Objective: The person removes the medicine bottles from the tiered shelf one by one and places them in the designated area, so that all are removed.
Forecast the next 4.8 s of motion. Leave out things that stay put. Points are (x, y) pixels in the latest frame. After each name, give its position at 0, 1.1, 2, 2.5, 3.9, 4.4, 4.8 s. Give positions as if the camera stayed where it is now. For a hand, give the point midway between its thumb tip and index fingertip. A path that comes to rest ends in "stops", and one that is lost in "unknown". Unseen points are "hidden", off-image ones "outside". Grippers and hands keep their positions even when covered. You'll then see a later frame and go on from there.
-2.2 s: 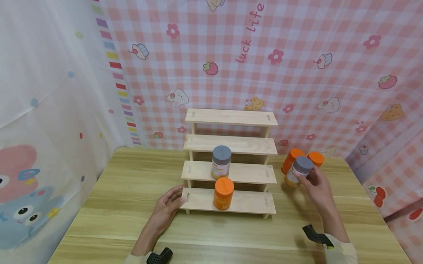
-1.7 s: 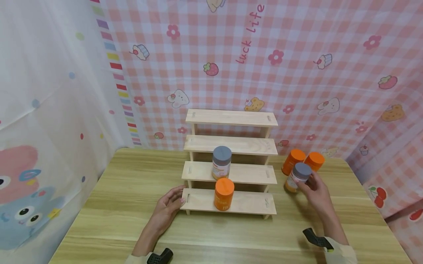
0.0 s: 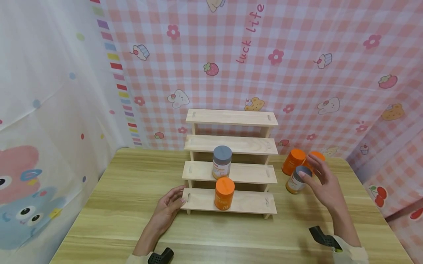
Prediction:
gray-capped medicine bottle: (221, 162) (221, 162) (221, 162) (221, 162) (221, 162) (225, 161) (233, 162)
right hand: (298, 161) (272, 156) (253, 159) (239, 159) (218, 156) (222, 154) (230, 156)

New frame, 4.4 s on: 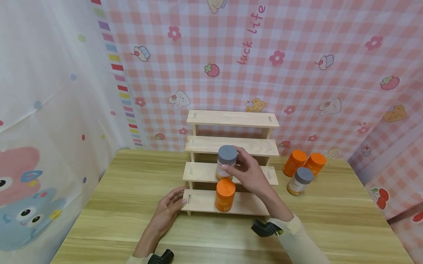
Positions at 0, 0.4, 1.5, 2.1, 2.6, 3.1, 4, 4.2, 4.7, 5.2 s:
gray-capped medicine bottle: (226, 162) (234, 163) (260, 166) (278, 164) (294, 162) (309, 162) (332, 166) (334, 168) (330, 173) (324, 179)
right hand: (222, 156) (230, 157) (257, 160) (274, 157) (289, 156) (305, 155) (329, 158) (329, 160) (327, 165) (321, 171)

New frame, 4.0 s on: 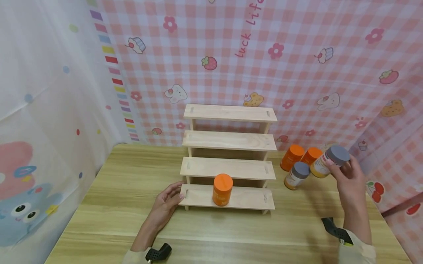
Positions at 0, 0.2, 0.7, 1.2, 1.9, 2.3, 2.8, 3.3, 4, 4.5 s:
gray-capped medicine bottle: (330, 161) (331, 163) (327, 168) (322, 174) (318, 177) stops
right hand: (326, 154) (327, 155) (324, 160) (318, 166) (313, 170) (317, 166) (321, 159) (317, 156) (302, 154) (287, 157)

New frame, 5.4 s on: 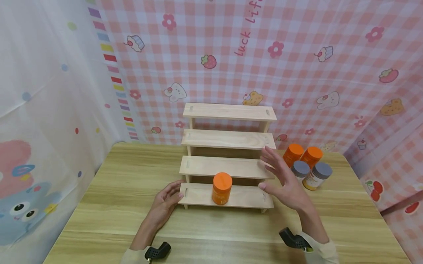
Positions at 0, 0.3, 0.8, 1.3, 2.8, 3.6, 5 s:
orange medicine bottle: (221, 188) (221, 188) (221, 188) (221, 188) (224, 188) (241, 181) (288, 181)
right hand: (260, 164) (250, 169) (239, 175) (233, 179) (218, 182) (236, 175) (283, 175)

